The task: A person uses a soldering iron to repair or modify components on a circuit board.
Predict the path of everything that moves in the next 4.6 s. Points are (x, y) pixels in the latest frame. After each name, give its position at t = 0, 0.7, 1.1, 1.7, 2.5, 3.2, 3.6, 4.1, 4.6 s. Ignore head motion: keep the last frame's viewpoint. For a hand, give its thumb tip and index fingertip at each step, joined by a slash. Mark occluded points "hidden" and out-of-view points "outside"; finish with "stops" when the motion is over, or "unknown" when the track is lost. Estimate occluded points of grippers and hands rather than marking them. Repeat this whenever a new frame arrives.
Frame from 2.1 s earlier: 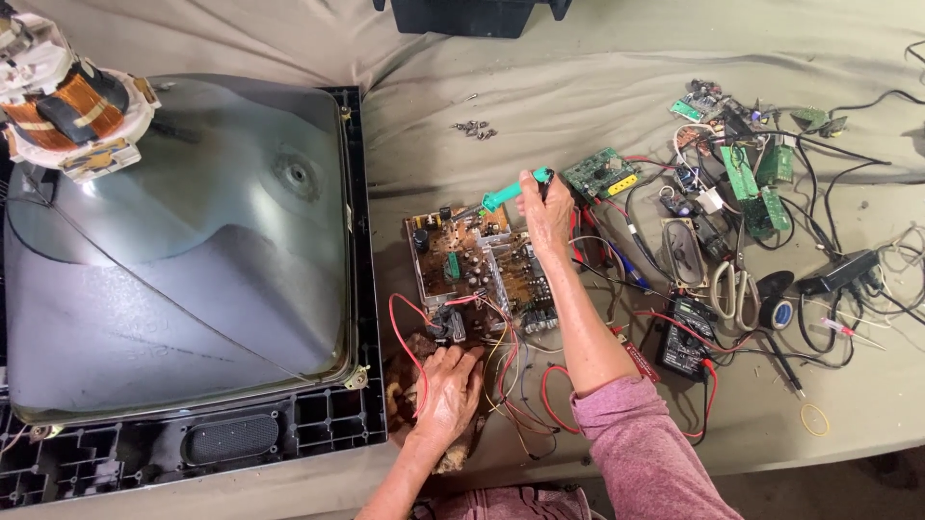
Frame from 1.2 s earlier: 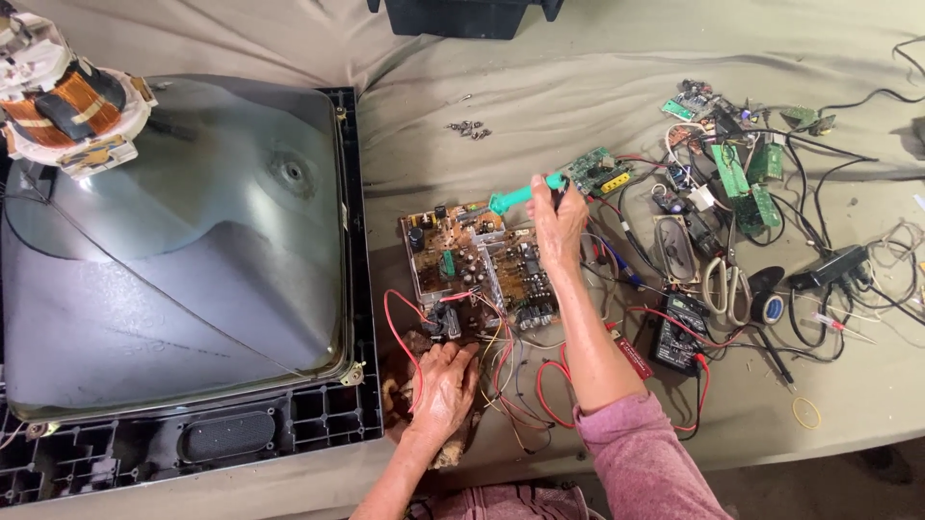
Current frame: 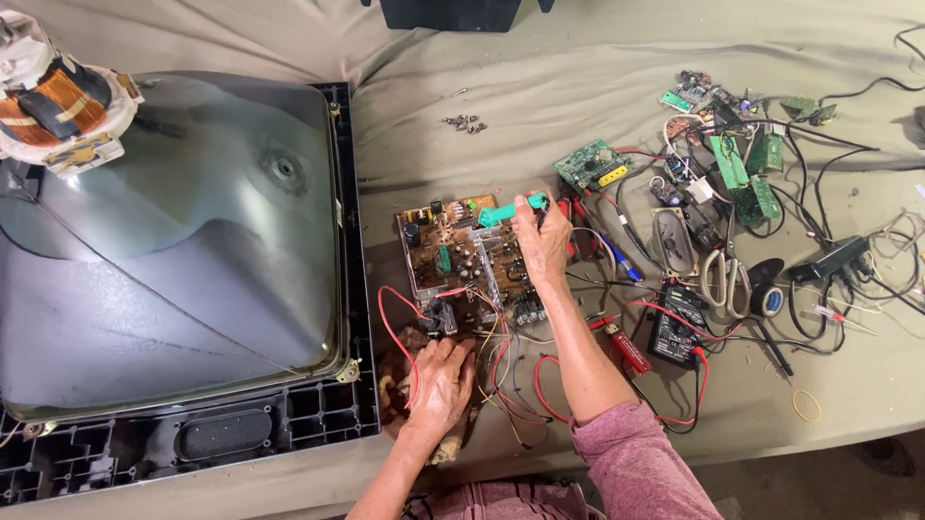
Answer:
green-handled soldering iron: (497, 215) (495, 218) (493, 219) (498, 221) (509, 224) (504, 228) (508, 227) (569, 269) (581, 339)
right hand: (522, 200)/(523, 200) (518, 205)/(519, 205) (516, 207)/(514, 208) (522, 207)/(521, 209) (533, 207)/(534, 209) (528, 213)/(526, 213) (532, 213)/(529, 219) (611, 261)/(605, 257) (620, 358)/(613, 343)

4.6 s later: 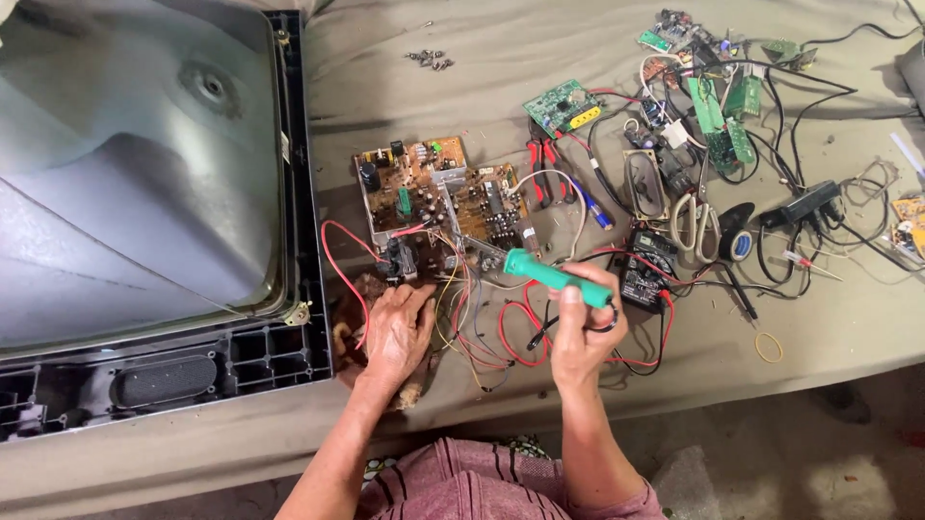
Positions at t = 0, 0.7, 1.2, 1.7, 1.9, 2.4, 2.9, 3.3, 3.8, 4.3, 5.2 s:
green-handled soldering iron: (535, 270) (440, 306) (439, 301) (594, 268) (609, 248) (563, 188) (557, 196) (544, 199) (537, 198) stops
left hand: (432, 302)/(433, 289) (430, 325)/(432, 286) (443, 311)/(440, 284) (453, 300)/(451, 279) (410, 299)/(398, 280) (435, 282)/(366, 250) (432, 277)/(376, 240) (413, 272)/(374, 239) (418, 271)/(373, 237) (419, 270)/(380, 240) (419, 271)/(384, 242)
right hand: (574, 288)/(569, 273) (427, 352)/(431, 327) (426, 387)/(435, 327) (628, 279)/(636, 275) (662, 249)/(654, 244) (609, 163)/(591, 169) (599, 175)/(582, 182) (587, 177)/(573, 182) (577, 176)/(562, 183) (571, 179)/(559, 184) (574, 176)/(555, 196)

